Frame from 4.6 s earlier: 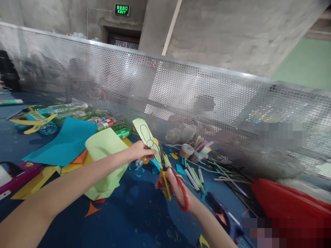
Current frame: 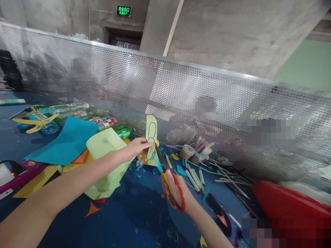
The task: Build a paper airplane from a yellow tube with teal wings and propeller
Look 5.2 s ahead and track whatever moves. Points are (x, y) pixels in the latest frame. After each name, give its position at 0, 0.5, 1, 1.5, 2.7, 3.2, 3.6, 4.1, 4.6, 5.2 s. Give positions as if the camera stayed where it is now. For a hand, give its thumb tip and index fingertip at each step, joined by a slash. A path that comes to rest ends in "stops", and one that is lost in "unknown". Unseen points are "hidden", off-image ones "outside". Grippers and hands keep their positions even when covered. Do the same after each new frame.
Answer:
light green paper with propeller outline: (152, 141) (158, 145) (159, 147) (158, 147) (157, 147) (157, 147) (158, 149) stops
left hand: (157, 144)/(154, 146) (163, 152)/(158, 153) (165, 155)/(160, 155) (162, 154)/(157, 155) (158, 153)/(152, 155) (160, 153)/(152, 154) (162, 155)/(156, 159) (162, 156)/(158, 160) stops
right hand: (164, 168)/(165, 186) (168, 167)/(163, 184) (169, 167)/(163, 184) (169, 168)/(165, 186) (166, 169)/(167, 184) (165, 170)/(166, 185) (169, 168)/(163, 185) stops

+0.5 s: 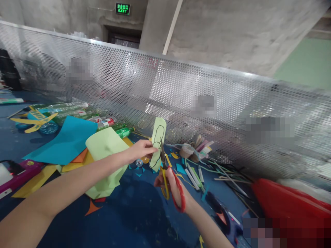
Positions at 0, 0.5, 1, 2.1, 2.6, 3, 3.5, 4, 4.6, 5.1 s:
left hand: (163, 151)/(158, 152) (164, 154)/(160, 154) (162, 153)/(157, 154) (157, 152)/(151, 154) (160, 152)/(152, 153) (161, 154)/(155, 158) (161, 155)/(158, 159) (161, 156)/(158, 160) (163, 155)/(159, 160) (164, 152)/(158, 155)

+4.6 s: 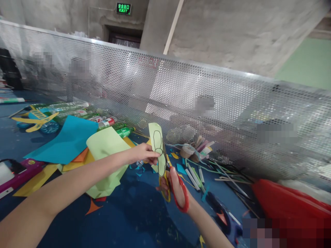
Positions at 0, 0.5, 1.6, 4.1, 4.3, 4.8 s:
left hand: (164, 155)/(159, 160) (164, 152)/(159, 155) (161, 155)/(158, 157) (158, 149)/(156, 152) (160, 154)/(156, 155) (164, 157)/(159, 160)
right hand: (172, 166)/(165, 183) (170, 166)/(167, 185) (169, 167)/(165, 185) (165, 171)/(170, 188) (165, 170)/(164, 186) (172, 166)/(159, 183)

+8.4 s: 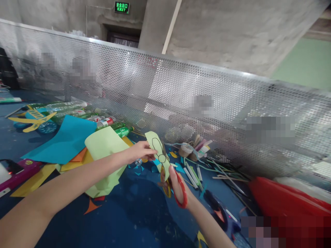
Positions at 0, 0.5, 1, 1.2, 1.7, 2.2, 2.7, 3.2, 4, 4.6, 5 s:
light green paper with propeller outline: (161, 156) (161, 157) (160, 157) (159, 157) (159, 157) (157, 157) (155, 157) (158, 164) (160, 168) stops
left hand: (160, 153)/(158, 153) (160, 152)/(158, 153) (159, 146)/(157, 149) (157, 146)/(156, 149) (158, 146)/(157, 149) (158, 143)/(157, 146) (156, 143)/(157, 145) (160, 150)/(158, 152) (160, 153)/(160, 156) (161, 153)/(160, 152) unknown
right hand: (169, 164)/(162, 180) (170, 164)/(167, 184) (170, 164)/(168, 188) (169, 164)/(168, 187) (169, 163)/(164, 182) (168, 164)/(166, 184) (166, 164)/(165, 183) (167, 165)/(162, 181) unknown

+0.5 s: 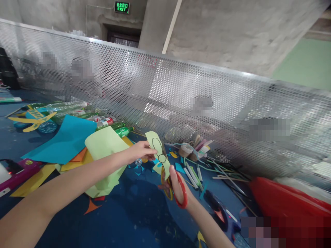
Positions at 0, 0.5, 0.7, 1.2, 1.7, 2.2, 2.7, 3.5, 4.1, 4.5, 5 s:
light green paper with propeller outline: (161, 157) (160, 157) (159, 157) (159, 157) (158, 157) (155, 157) (158, 164) (160, 168) (158, 168) stops
left hand: (160, 152)/(158, 153) (159, 146)/(157, 149) (157, 146)/(156, 149) (158, 146)/(157, 149) (158, 143)/(157, 146) (156, 143)/(157, 145) (160, 150)/(158, 152) (160, 153)/(160, 156) (162, 153)/(160, 152) unknown

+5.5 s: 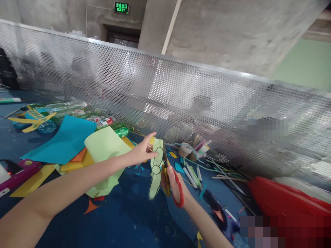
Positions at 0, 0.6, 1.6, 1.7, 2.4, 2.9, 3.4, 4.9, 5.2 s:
light green paper with propeller outline: (156, 169) (153, 166) (147, 153) (147, 153) (150, 149) (151, 145) (146, 138) (149, 139) (149, 138)
left hand: (158, 154)/(157, 133) (157, 152)/(156, 133) (153, 148)/(153, 131) (153, 148)/(153, 131) (151, 147)/(153, 134) (167, 159)/(158, 167) (159, 143)/(151, 153) (159, 150)/(157, 153) (157, 150)/(155, 152)

